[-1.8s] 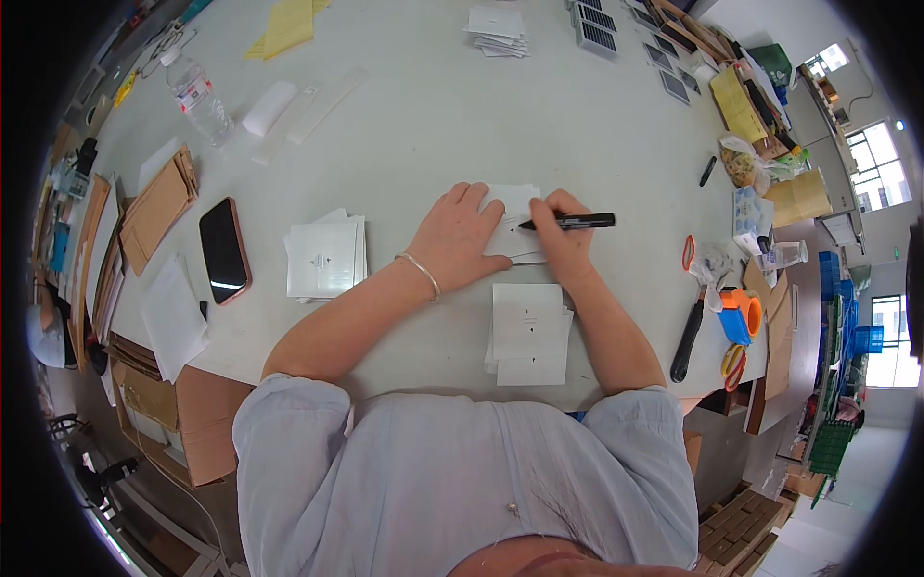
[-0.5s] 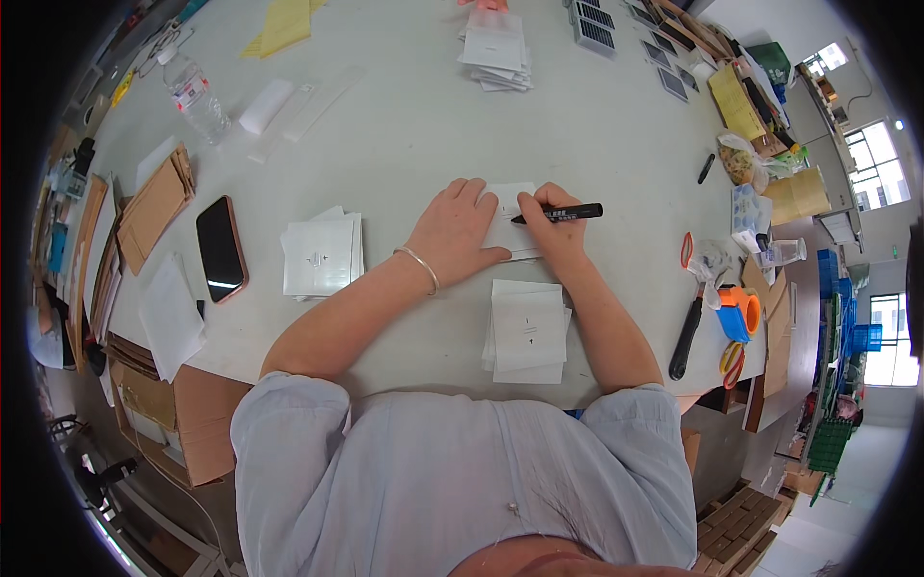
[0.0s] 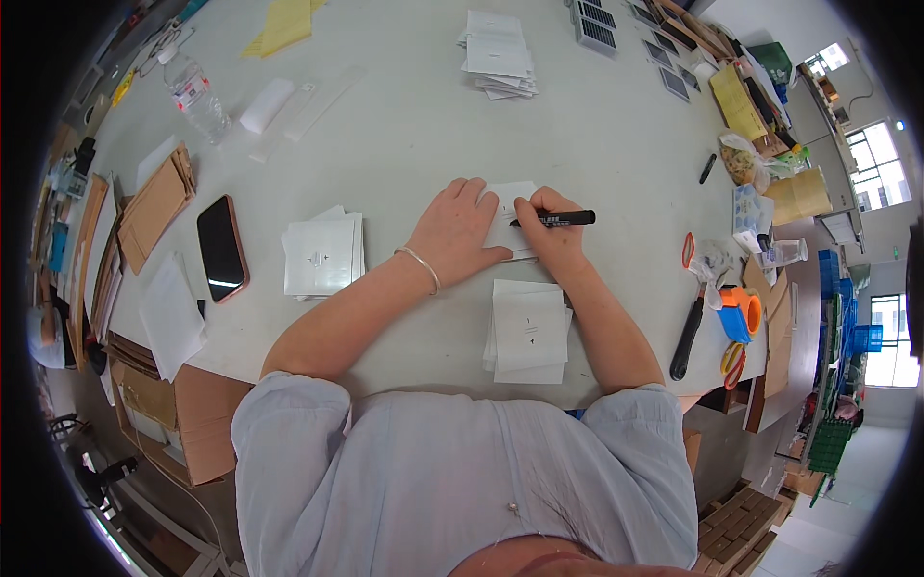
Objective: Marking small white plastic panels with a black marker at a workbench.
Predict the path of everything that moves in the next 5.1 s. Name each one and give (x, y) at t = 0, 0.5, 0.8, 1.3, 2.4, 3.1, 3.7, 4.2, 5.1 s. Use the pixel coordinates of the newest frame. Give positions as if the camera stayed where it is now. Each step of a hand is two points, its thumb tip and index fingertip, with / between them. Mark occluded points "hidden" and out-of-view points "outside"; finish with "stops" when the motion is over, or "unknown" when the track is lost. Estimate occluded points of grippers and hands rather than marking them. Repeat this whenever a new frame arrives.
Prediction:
black marker: (554, 219) (574, 205) (554, 211) (558, 218) (559, 212) (546, 217) (549, 222) (554, 221) (566, 202)
small white panel: (504, 219) (525, 316) (527, 320) (527, 320) hidden hidden hidden hidden hidden
small white panel: hidden hidden hidden hidden (505, 220) (505, 220) (505, 220) (505, 220) (525, 321)
left hand: (503, 251)/(487, 206) (511, 336)/(508, 285) (498, 261)/(489, 214) (494, 264)/(486, 213) (503, 318)/(501, 273) (492, 261)/(483, 215) (491, 266)/(481, 215) (490, 262)/(482, 217) (505, 340)/(500, 295)
right hand: (519, 202)/(532, 218) (543, 182)/(552, 203) (516, 194)/(530, 211) (518, 204)/(532, 219) (524, 192)/(537, 210) (506, 201)/(520, 214) (513, 207)/(526, 222) (516, 206)/(531, 223) (531, 182)/(542, 202)

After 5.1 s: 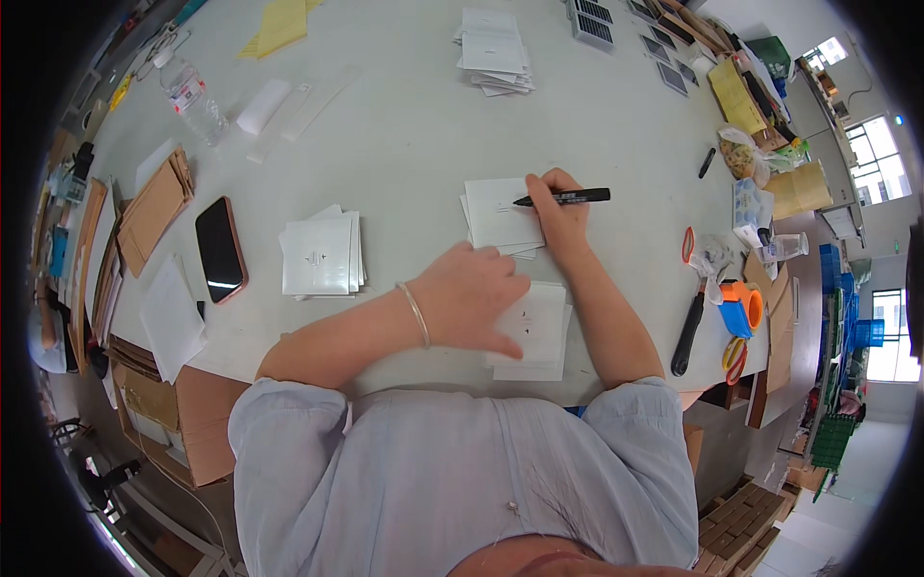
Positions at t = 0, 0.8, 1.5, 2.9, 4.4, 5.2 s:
black marker: (563, 198) (550, 206) (548, 213) (550, 214) (547, 205) (550, 212)
left hand: (504, 337)/(498, 292) (495, 257)/(485, 204) (493, 257)/(485, 206) (485, 255)/(476, 206) (474, 243)/(472, 187) (481, 253)/(479, 200)
right hand: (528, 178)/(539, 198) (511, 192)/(524, 206) (511, 201)/(526, 215) (509, 204)/(525, 217) (511, 188)/(524, 201) (512, 202)/(526, 216)

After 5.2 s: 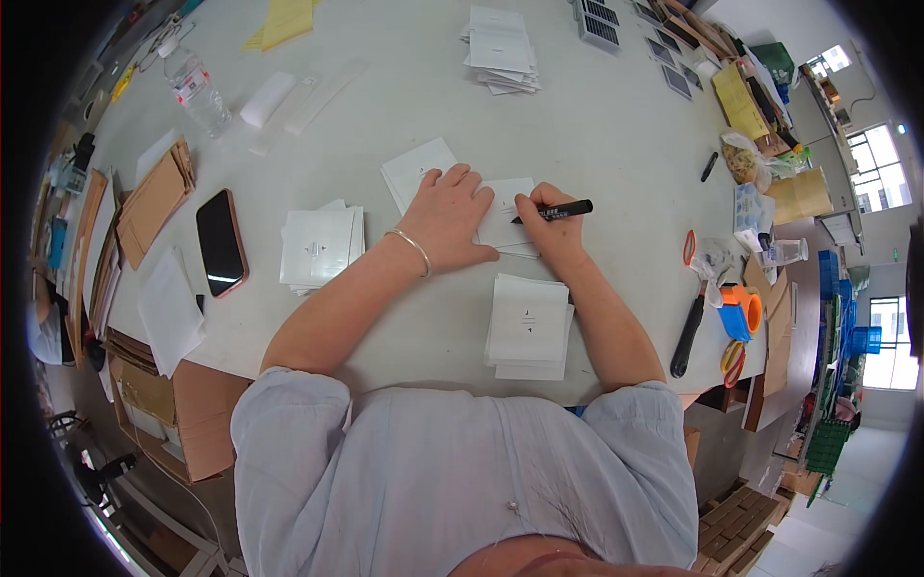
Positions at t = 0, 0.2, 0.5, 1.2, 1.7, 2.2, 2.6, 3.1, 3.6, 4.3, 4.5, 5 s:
black marker: (554, 212) (551, 213) (578, 207) (547, 205) (553, 216) (550, 211) (588, 206) (564, 205) (556, 203) (548, 207) (555, 211) (554, 214)
small white panel: (507, 213) (507, 213) (507, 211) (420, 172) (420, 172) (420, 172) hidden hidden hidden hidden hidden hidden
small white panel: hidden hidden hidden (507, 219) (507, 219) (507, 219) (489, 200) (429, 174) stops
left hand: (484, 251)/(484, 198) (488, 250)/(484, 198) (487, 245)/(484, 198) (482, 252)/(491, 195) (488, 255)/(482, 206) (488, 251)/(482, 203) (472, 235)/(463, 186) (489, 258)/(489, 204) stops
right hand: (517, 200)/(530, 215) (516, 199)/(530, 213) (542, 186)/(552, 206) (512, 191)/(526, 204) (516, 204)/(529, 218) (516, 201)/(530, 215) (562, 178)/(566, 200) (531, 185)/(539, 204) (522, 188)/(533, 204) (514, 193)/(526, 206) (519, 198)/(533, 212) (518, 203)/(530, 216)

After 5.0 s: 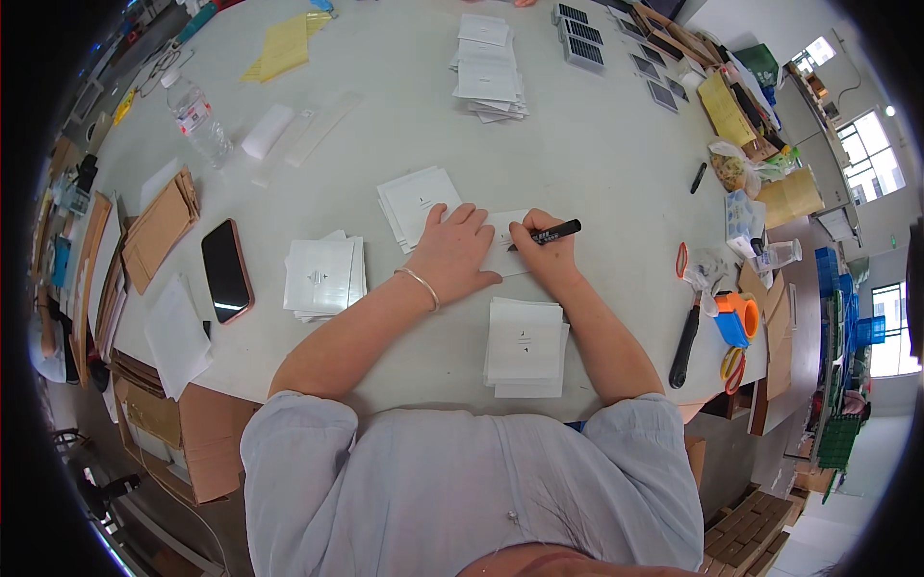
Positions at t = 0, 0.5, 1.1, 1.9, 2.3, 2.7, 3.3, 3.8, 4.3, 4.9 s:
black marker: (546, 237) (578, 222) (599, 217) (590, 218) stops
small white panel: (504, 244) (509, 245) (513, 256) (443, 212) hidden hidden hidden hidden hidden hidden
stack of white panels: (422, 206) (422, 206) (422, 206) (442, 213) (441, 214) (438, 213) (457, 206) (461, 224) (331, 293) (340, 289)
left hand: (490, 279)/(487, 232) (492, 279)/(489, 233) (500, 282)/(497, 239) (437, 245)/(418, 202) (435, 251)/(428, 166) (426, 251)/(428, 162) (429, 229)/(452, 162) (440, 224)/(454, 182) (320, 276)/(349, 238) (314, 288)/(328, 226)
right hand: (511, 228)/(523, 239) (548, 202)/(557, 222) (583, 190)/(585, 212) (576, 190)/(577, 212) (573, 190)/(575, 212) (572, 189)/(575, 211) (572, 188)/(575, 209) (573, 188)/(574, 208) (577, 187)/(580, 209) (573, 185)/(573, 203)

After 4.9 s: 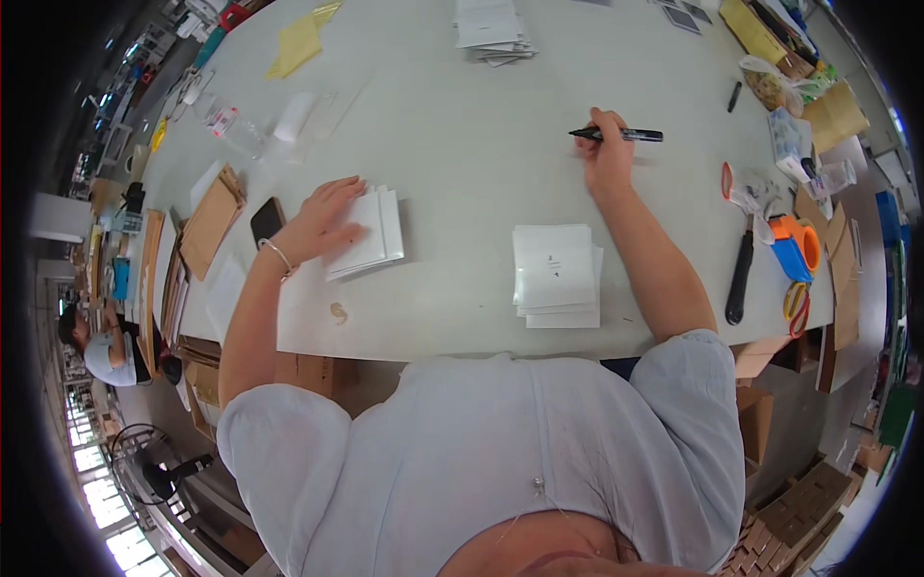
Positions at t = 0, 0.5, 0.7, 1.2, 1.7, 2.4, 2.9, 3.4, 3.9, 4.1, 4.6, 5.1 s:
black marker: (616, 134) (620, 137) (621, 140) (611, 135) (597, 69) (567, 84) (624, 113) (571, 94) (564, 102) (565, 101) (573, 101) (577, 105)
stack of white panels: (365, 229) (363, 211) (362, 206) (350, 211) stops
stack of white panels: (495, 43) (495, 43) (495, 43) (495, 43) (497, 48) (518, 62) (531, 109) (525, 116) stops
left hand: (355, 241)/(363, 185) (371, 259)/(372, 178) (371, 255)/(374, 175) (444, 124)/(433, 113) (471, 35)/(466, 43) (502, 81)/(485, 75) (530, 154)/(501, 86) (539, 162)/(528, 95) (544, 155)/(529, 98) stops
right hand: (594, 110)/(599, 129) (596, 112)/(605, 135) (596, 115)/(604, 138) (594, 107)/(586, 125) (570, 47)/(569, 53) (546, 76)/(558, 65) (600, 98)/(597, 83) (536, 84)/(544, 96) (533, 88)/(546, 104) (533, 89)/(546, 105) (537, 87)/(549, 104) (540, 92)/(551, 109)

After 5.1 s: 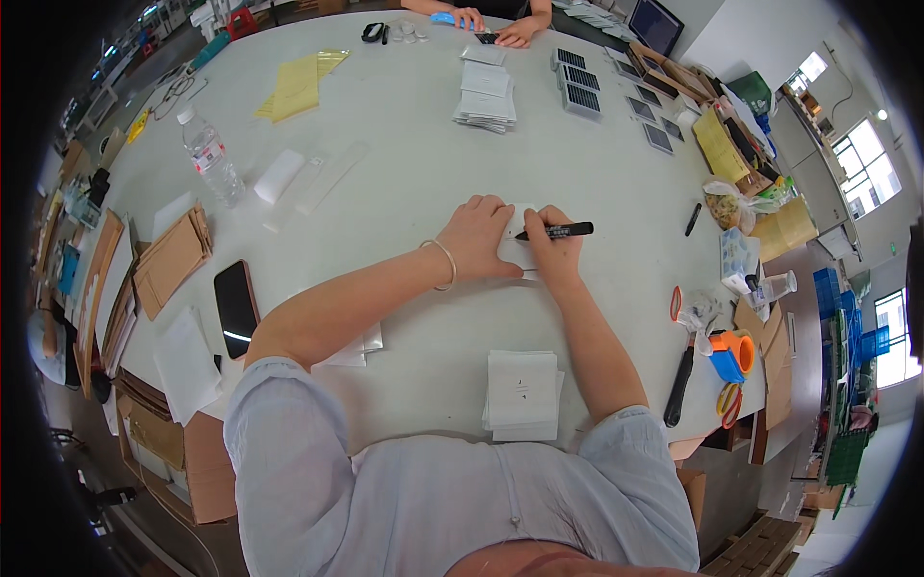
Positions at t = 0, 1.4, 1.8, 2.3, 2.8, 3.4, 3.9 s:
black marker: (556, 231) (560, 227) (554, 225) (547, 225) (556, 233) (575, 228) (548, 225)
small white panel: (511, 237) (409, 216) (412, 233) stops
small white panel: hidden (507, 237) (507, 237) (507, 237) (507, 237) (512, 237) (399, 224)
left hand: (514, 273)/(511, 212) (420, 230)/(402, 184) (503, 268)/(497, 215) (504, 270)/(497, 225) (502, 274)/(497, 226) (500, 274)/(497, 225) (391, 254)/(388, 213)
right hand: (525, 213)/(531, 231) (531, 209)/(538, 228) (525, 209)/(531, 224) (520, 210)/(528, 223) (528, 216)/(537, 236) (549, 206)/(552, 228) (519, 209)/(527, 227)

